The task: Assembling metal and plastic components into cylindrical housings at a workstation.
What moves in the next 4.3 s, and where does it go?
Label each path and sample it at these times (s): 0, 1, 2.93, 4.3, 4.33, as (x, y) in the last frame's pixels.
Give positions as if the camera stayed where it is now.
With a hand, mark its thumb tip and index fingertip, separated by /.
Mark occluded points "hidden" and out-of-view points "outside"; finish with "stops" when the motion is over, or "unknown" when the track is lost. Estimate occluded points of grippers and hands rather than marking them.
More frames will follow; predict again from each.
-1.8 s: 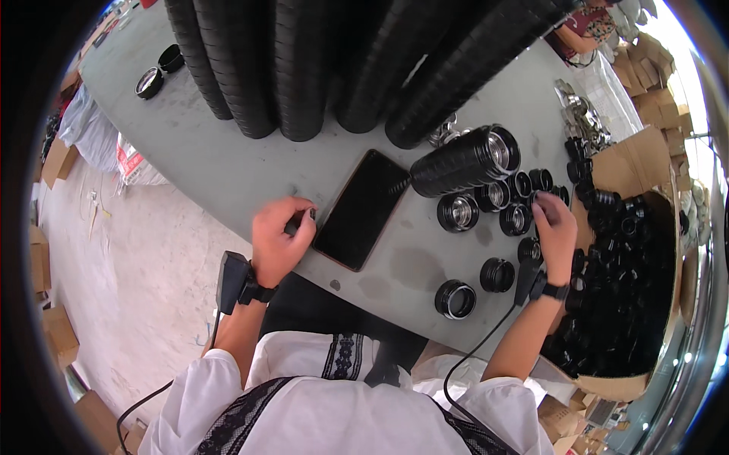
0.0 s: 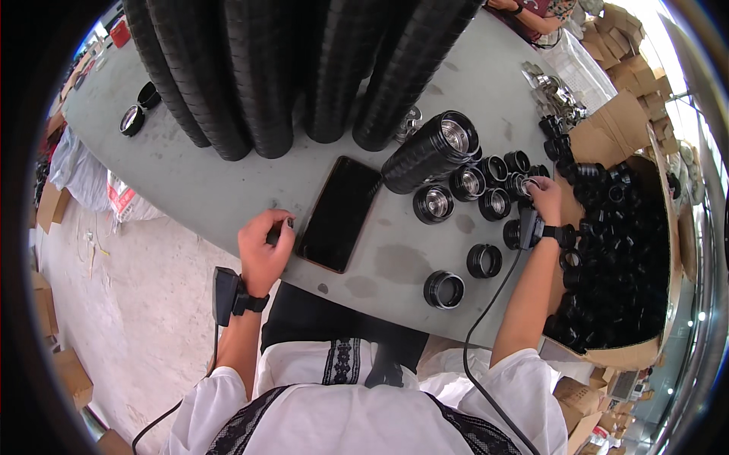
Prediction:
shiny metal cup insert: (529, 185) (532, 209) (534, 175) hidden hidden
shiny metal cup insert: hidden hidden (413, 133) (505, 173) (506, 173)
right hand: (528, 185)/(529, 181) (540, 218)/(542, 207) (433, 140)/(423, 123) (510, 179)/(511, 170) (511, 177)/(512, 169)

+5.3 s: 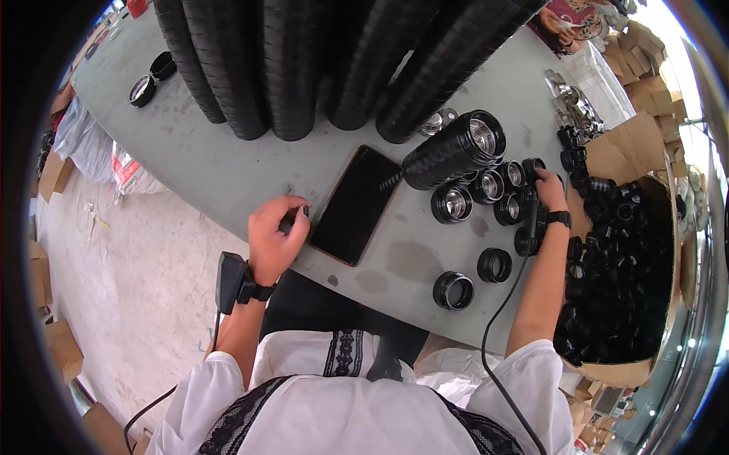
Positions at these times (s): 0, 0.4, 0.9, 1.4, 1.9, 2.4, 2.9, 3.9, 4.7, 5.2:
shiny metal cup insert: hidden hidden hidden hidden hidden hidden hidden (531, 264) (497, 264) (492, 256)
right hand: (539, 181)/(537, 171) (539, 183)/(538, 172) (522, 185)/(516, 171) (519, 184)/(513, 171) (524, 224)/(520, 213) (505, 172)/(506, 152) (458, 132)/(451, 120) (528, 270)/(535, 261) (487, 273)/(496, 263) (463, 133)/(465, 117)

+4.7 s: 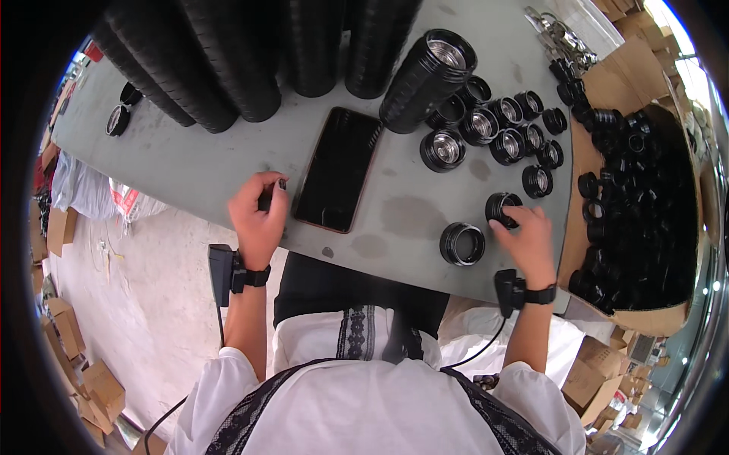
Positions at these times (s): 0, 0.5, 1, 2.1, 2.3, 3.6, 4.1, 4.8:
shiny metal cup insert: hidden hidden (577, 119) (548, 128) (540, 106) hidden hidden (537, 124)
shiny metal cup insert: hidden hidden hidden hidden hidden (512, 107) (483, 99) (474, 92)
right hand: (498, 222)/(507, 211) (446, 79)/(444, 63) (566, 108)/(574, 105) (552, 136)/(549, 128) (540, 111)/(534, 103) (513, 112)/(516, 106) (492, 108)/(478, 94) (483, 103)/(472, 92)

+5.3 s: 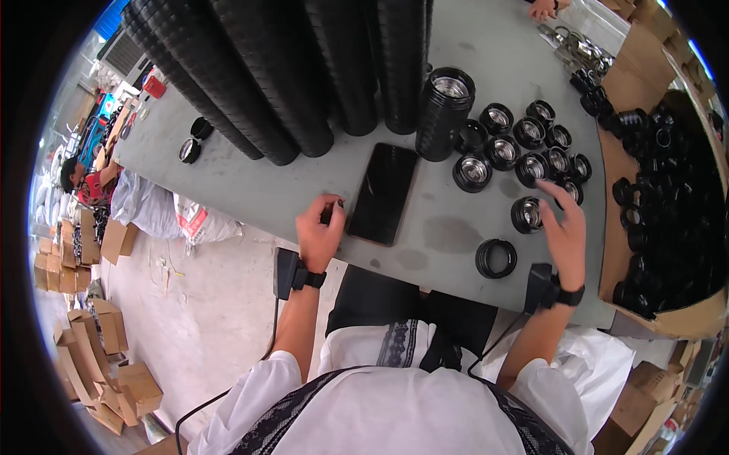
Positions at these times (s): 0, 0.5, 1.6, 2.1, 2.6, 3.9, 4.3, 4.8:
handful of shiny metal inserts: hidden hidden hidden hidden hidden (545, 413) (604, 363) (576, 211)
left hand: (337, 206)/(339, 202) (329, 202)/(335, 200) (323, 200)/(329, 196) (295, 192)/(306, 191) (347, 192)/(360, 191) (309, 178)/(318, 176) (298, 172)/(308, 168) (306, 179)/(316, 175)
right hand: (538, 204)/(537, 187) (500, 255)/(516, 223) (526, 118)/(536, 83) (608, 265)/(619, 256) (534, 398)/(532, 397) (556, 411)/(557, 408) (611, 361)/(626, 341) (570, 200)/(586, 186)

